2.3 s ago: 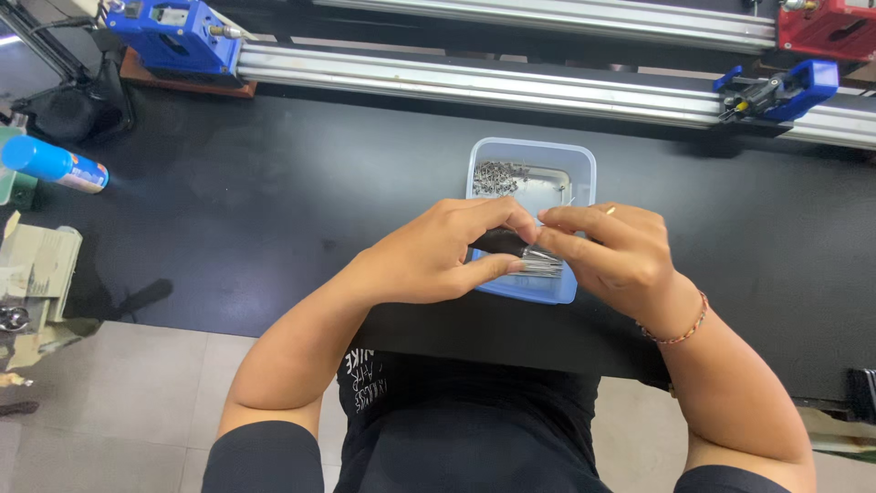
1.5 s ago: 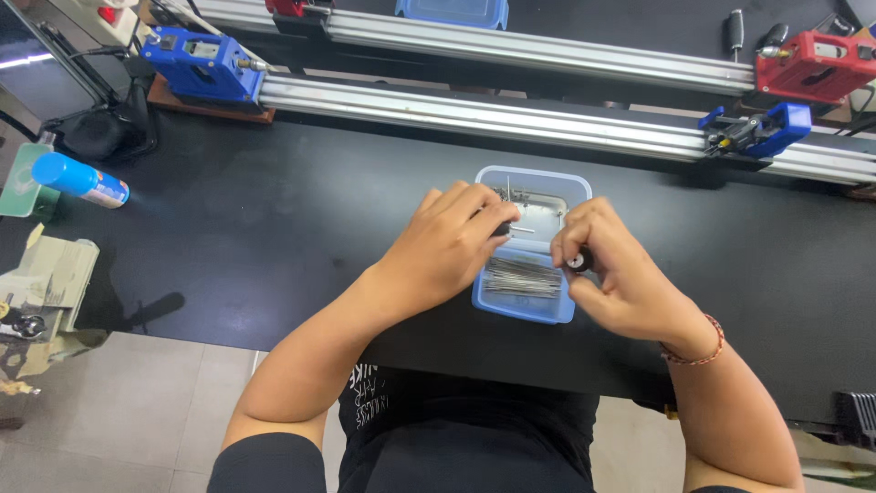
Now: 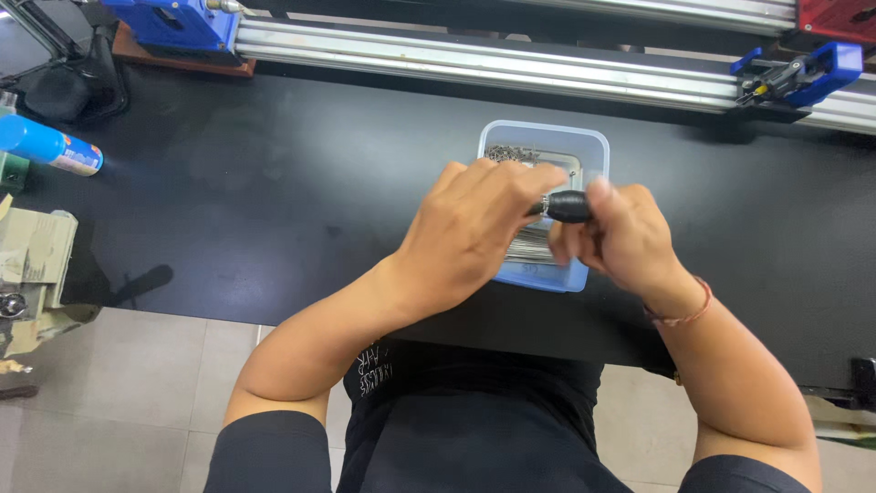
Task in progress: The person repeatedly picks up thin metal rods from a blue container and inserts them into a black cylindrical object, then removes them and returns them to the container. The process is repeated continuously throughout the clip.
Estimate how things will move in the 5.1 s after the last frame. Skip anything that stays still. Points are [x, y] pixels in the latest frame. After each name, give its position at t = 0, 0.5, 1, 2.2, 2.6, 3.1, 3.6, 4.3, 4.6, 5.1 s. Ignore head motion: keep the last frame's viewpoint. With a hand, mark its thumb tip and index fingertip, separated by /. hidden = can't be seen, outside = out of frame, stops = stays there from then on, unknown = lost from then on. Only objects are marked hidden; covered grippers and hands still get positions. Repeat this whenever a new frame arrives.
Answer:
black handle tool with metal pin: [534, 207] [530, 209] [525, 208] [515, 200] [491, 166] [507, 184] [510, 237] [522, 224] [511, 195] [513, 199]
black oval winding tool: [569, 207] [567, 211] [561, 210] [573, 206] hidden hidden hidden [622, 213] [576, 208] [551, 200]
thin metal rod: hidden hidden hidden hidden hidden hidden [543, 238] [544, 222] [520, 177] [527, 192]
left hand: [534, 209]/[554, 177] [542, 203]/[552, 140] [524, 200]/[548, 150] [517, 197]/[544, 133] [495, 180]/[517, 119] [517, 206]/[539, 151] [537, 265]/[549, 237] [535, 240]/[554, 222] [507, 193]/[523, 171] [516, 201]/[529, 179]
right hand: [581, 190]/[563, 248] [566, 203]/[557, 218] [558, 219]/[562, 195] [556, 226]/[574, 193] [531, 250]/[538, 244] [554, 248]/[558, 254] [563, 225]/[548, 233] [567, 194]/[562, 192] [575, 228]/[575, 213] [559, 216]/[555, 190]

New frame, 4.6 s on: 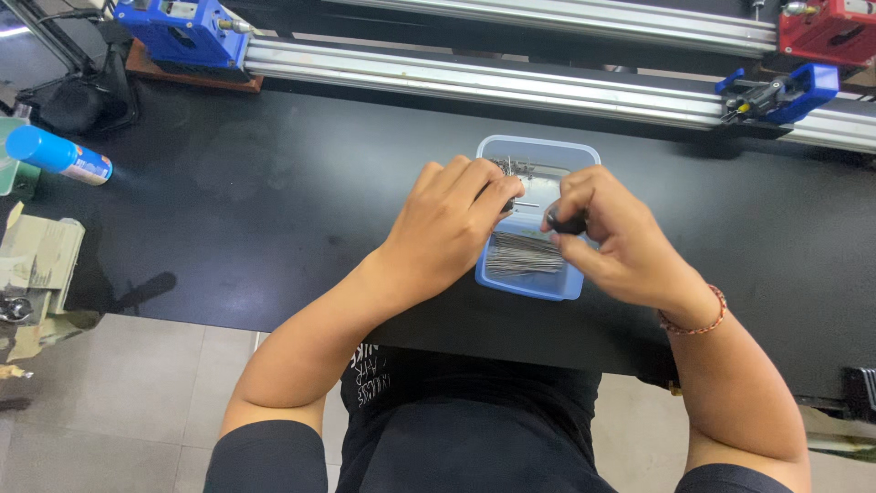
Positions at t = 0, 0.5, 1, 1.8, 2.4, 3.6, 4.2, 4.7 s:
black oval winding tool: [568, 219] [544, 210] [553, 213] [550, 221] [551, 218] [575, 222] [579, 235] [582, 230]
thin metal rod: [515, 189] [521, 203] [532, 214] [527, 217] [524, 219] [534, 221] stops
left hand: [502, 204]/[517, 183] [511, 211]/[523, 191] [522, 217]/[532, 188] [478, 210]/[536, 200] [480, 214]/[530, 202] [519, 243]/[535, 161] [519, 230]/[539, 175] [524, 230]/[544, 180]
right hand: [568, 238]/[567, 223] [552, 226]/[547, 201] [553, 222]/[538, 201] [577, 196]/[557, 260] [558, 249]/[566, 207] [558, 227]/[557, 205] [544, 229]/[533, 217] [550, 227]/[541, 219]

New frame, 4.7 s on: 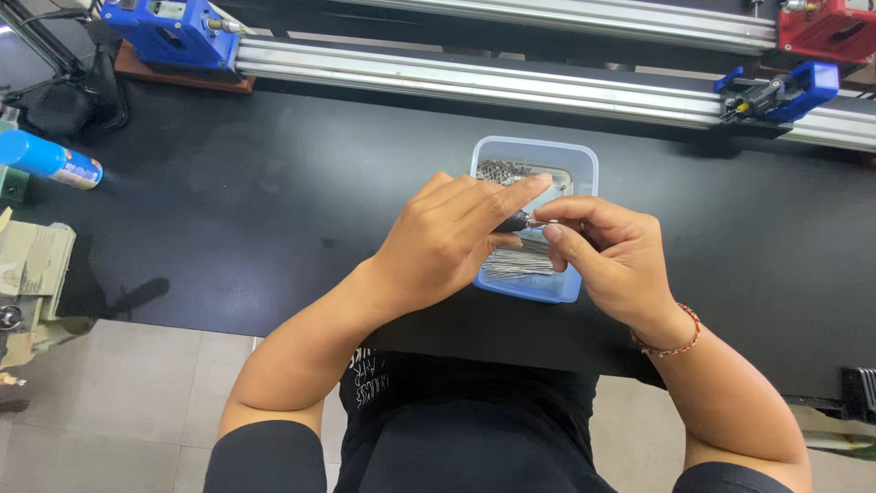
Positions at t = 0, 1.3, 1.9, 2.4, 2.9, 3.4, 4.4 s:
black handle tool with metal pin: [512, 222] [486, 222] [476, 222] [491, 260] [499, 250] [494, 216] [504, 222]
black oval winding tool: [580, 233] hidden [573, 255] [568, 245] [561, 234] [555, 222] [551, 222]
thin metal rod: hidden hidden [517, 247] [524, 260] [523, 251] [512, 187] [525, 222]
left hand: [521, 233]/[541, 183] [497, 242]/[515, 187] [499, 243]/[501, 213] [518, 289]/[523, 259] [516, 270]/[534, 253] [499, 223]/[515, 200] [513, 231]/[520, 203]
right hand: [547, 230]/[538, 221] [525, 267]/[534, 272] [535, 255]/[534, 257] [550, 249]/[528, 260] [550, 228]/[537, 241] [554, 233]/[559, 196] [545, 231]/[536, 204]

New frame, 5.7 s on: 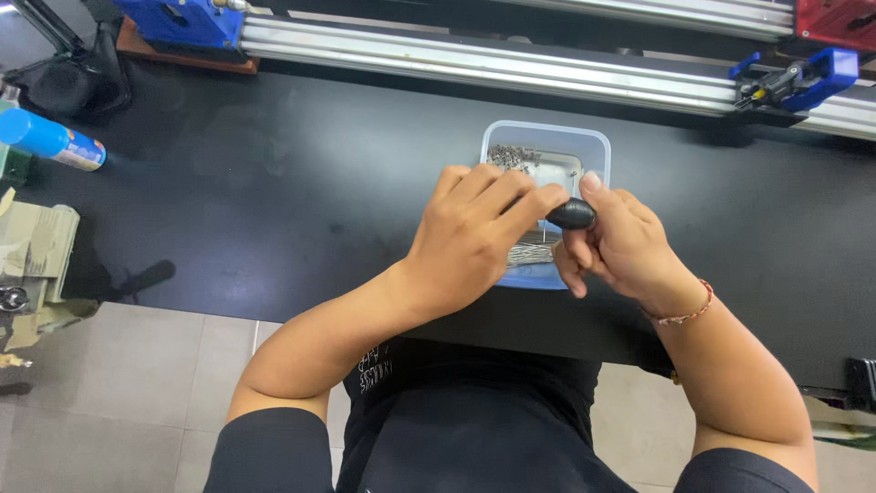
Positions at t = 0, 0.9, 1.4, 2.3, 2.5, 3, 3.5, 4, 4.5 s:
black handle tool with metal pin: hidden [532, 212] [521, 224] [501, 245] [508, 241] [518, 230] [513, 203] [506, 203] [516, 209]
black oval winding tool: [572, 214] [569, 217] hidden hidden hidden [612, 226] [571, 207] [562, 205] [548, 211]
thin metal rod: [543, 233] [543, 215] hidden hidden hidden hidden hidden hidden hidden
thin metal rod: hidden hidden hidden [534, 247] [539, 241] [539, 229] [526, 175] [520, 169] [531, 207]
left hand: [503, 198]/[568, 185] [525, 201]/[557, 163] [461, 143]/[499, 134] [525, 260]/[537, 239] [530, 277]/[539, 242] [533, 250]/[549, 228] [513, 205]/[529, 184] [506, 202]/[524, 176] [516, 217]/[539, 187]
right hand: [591, 175]/[593, 264] [551, 234]/[569, 202] [536, 225]/[544, 228] [566, 234]/[552, 241] [574, 225]/[554, 235] [571, 201]/[560, 209] [575, 218]/[580, 175] [560, 216]/[565, 197] [568, 222]/[543, 228]

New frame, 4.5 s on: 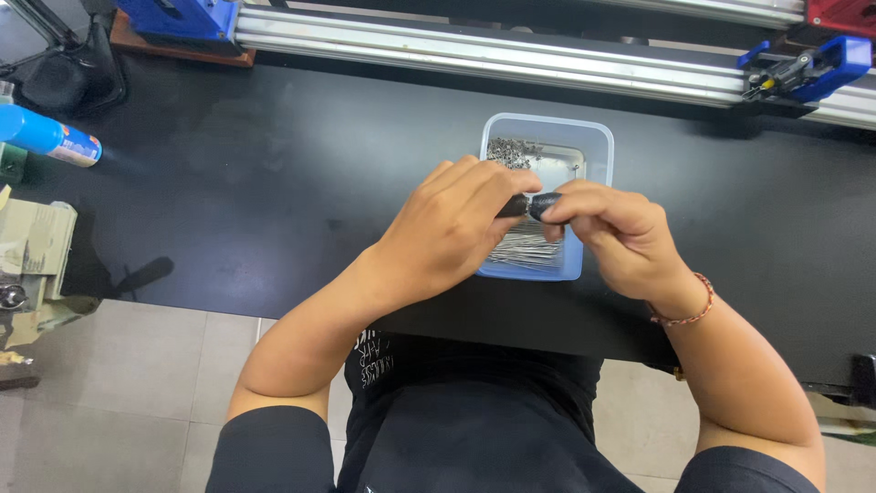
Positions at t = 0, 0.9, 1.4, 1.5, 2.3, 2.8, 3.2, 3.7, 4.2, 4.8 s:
black handle tool with metal pin: [513, 205] hidden hidden hidden [530, 215] [504, 209] [520, 216] [526, 223] [493, 180] [486, 229]
black oval winding tool: [546, 207] [567, 212] [565, 215] [564, 214] [565, 217] [602, 209] [585, 241] [599, 232] [603, 232] [607, 233]
thin metal rod: [528, 203] [536, 236] [538, 229] [535, 229] [539, 216] [531, 209] [543, 216] [545, 222] hidden hidden
left hand: [513, 213]/[537, 182] [516, 188]/[555, 166] [521, 193]/[558, 156] [492, 194]/[550, 197] [496, 202]/[551, 185] [521, 236]/[535, 157] [520, 210]/[549, 172] [531, 216]/[551, 183] [506, 198]/[519, 143] [507, 237]/[521, 208]
right hand: [567, 218]/[541, 225] [582, 175]/[604, 272] [581, 181]/[573, 268] [583, 177]/[585, 265] [545, 234]/[569, 201] [582, 220]/[614, 212] [560, 214]/[546, 213] [547, 227]/[564, 220] [515, 226]/[529, 233] [555, 233]/[559, 231]

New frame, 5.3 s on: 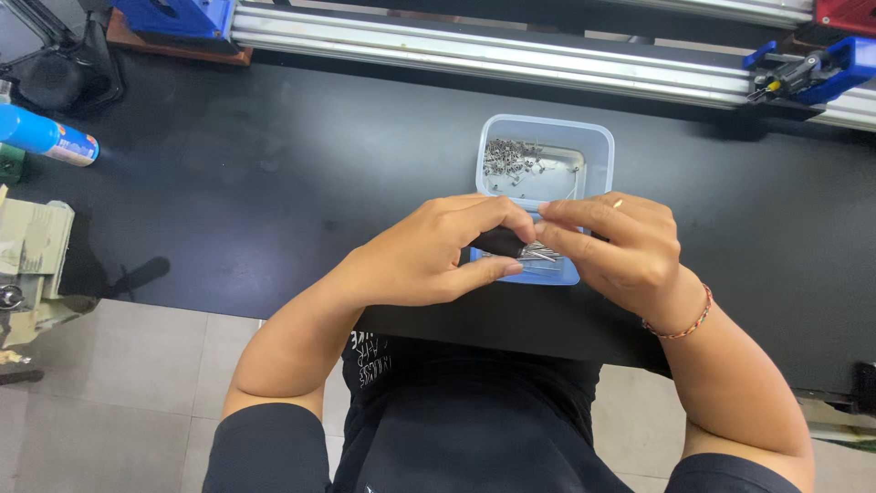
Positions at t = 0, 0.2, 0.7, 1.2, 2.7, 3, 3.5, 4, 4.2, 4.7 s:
black handle tool with metal pin: [500, 242] [502, 244] [526, 174] [564, 162] [540, 191] [511, 181] [513, 185] [511, 192] [505, 186] [489, 171]
black oval winding tool: [601, 219] [599, 211] [595, 189] [602, 168] [581, 194] [572, 193] [576, 198] [580, 205] [595, 206] hidden
thin metal rod: [531, 237] [530, 241] [543, 126] [581, 112] [551, 193] [550, 195] [548, 198] [545, 197] hidden hidden
left hand: [517, 266]/[528, 240] [520, 262]/[538, 242] [515, 164]/[537, 160] [558, 166]/[583, 140] [536, 190]/[556, 170] [539, 197]/[571, 171] [539, 199]/[571, 171] [528, 208]/[538, 171] [465, 155]/[512, 111] [502, 190]/[530, 128]
right hand: [561, 230]/[535, 237] [548, 222]/[538, 238] [592, 219]/[605, 162] [613, 212]/[619, 161] [573, 208]/[583, 178] [608, 157]/[580, 255] [601, 163]/[574, 259] [559, 219]/[574, 183] [571, 214]/[586, 197] [538, 241]/[548, 245]

